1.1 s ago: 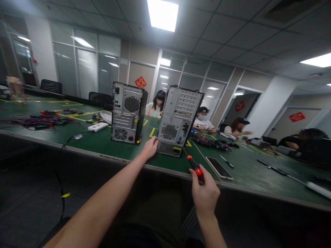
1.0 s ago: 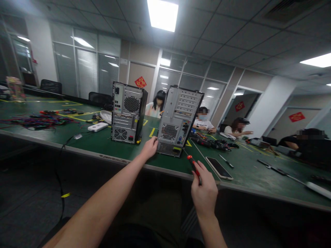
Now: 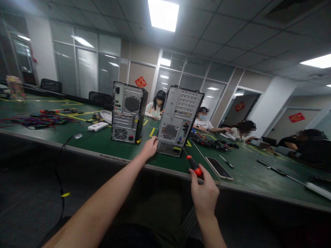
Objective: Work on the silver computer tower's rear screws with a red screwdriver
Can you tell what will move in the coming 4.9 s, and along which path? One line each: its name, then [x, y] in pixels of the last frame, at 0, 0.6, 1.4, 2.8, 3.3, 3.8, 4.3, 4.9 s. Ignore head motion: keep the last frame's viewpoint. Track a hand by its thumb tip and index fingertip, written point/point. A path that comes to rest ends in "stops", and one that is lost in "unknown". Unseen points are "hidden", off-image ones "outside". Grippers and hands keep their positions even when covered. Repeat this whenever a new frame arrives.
right hand: [193, 170]/[198, 164] [195, 171]/[197, 164] [196, 172]/[195, 163] [191, 170]/[197, 167] [192, 170]/[198, 167] [192, 171]/[195, 166] [191, 172]/[190, 166] [192, 171]/[193, 165]

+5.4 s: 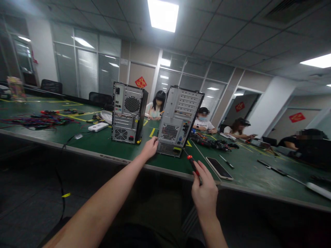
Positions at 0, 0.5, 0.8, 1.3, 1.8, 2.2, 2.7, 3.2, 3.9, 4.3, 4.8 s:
red and black screwdriver: [193, 165] [193, 165] [194, 166] [193, 165] [191, 165] [192, 162] [193, 158] stops
right hand: [196, 171]/[194, 162] [196, 172]/[194, 163] [193, 169]/[200, 166] [194, 171]/[195, 163] [191, 170]/[193, 162] [193, 166]/[193, 159] [192, 158]/[194, 157] [191, 161]/[194, 164] [194, 166]/[197, 165] [194, 159]/[197, 166] [195, 167]/[196, 161]

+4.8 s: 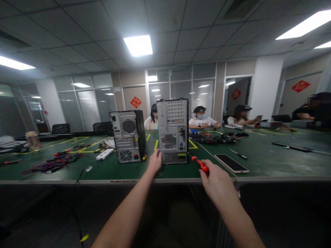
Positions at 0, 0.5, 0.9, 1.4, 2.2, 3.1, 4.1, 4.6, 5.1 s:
right hand: [202, 169]/[201, 163] [199, 167]/[200, 165] [198, 166]/[201, 167] [199, 165]/[203, 167] [197, 165]/[202, 167] [199, 166]/[203, 169] [197, 165]/[204, 169] [203, 170]/[204, 168] [199, 170]/[203, 170]

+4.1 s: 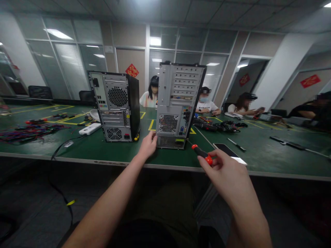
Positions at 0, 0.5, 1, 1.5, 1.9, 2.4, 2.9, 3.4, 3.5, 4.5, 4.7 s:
right hand: [199, 156]/[206, 161] [205, 161]/[207, 159] [200, 161]/[204, 162] [198, 155]/[205, 160] [201, 165]/[204, 162] [199, 157]/[205, 160] [201, 159]/[206, 159] [200, 154]/[205, 157] [200, 153]/[204, 158] [197, 155]/[201, 156] [199, 153]/[202, 155]

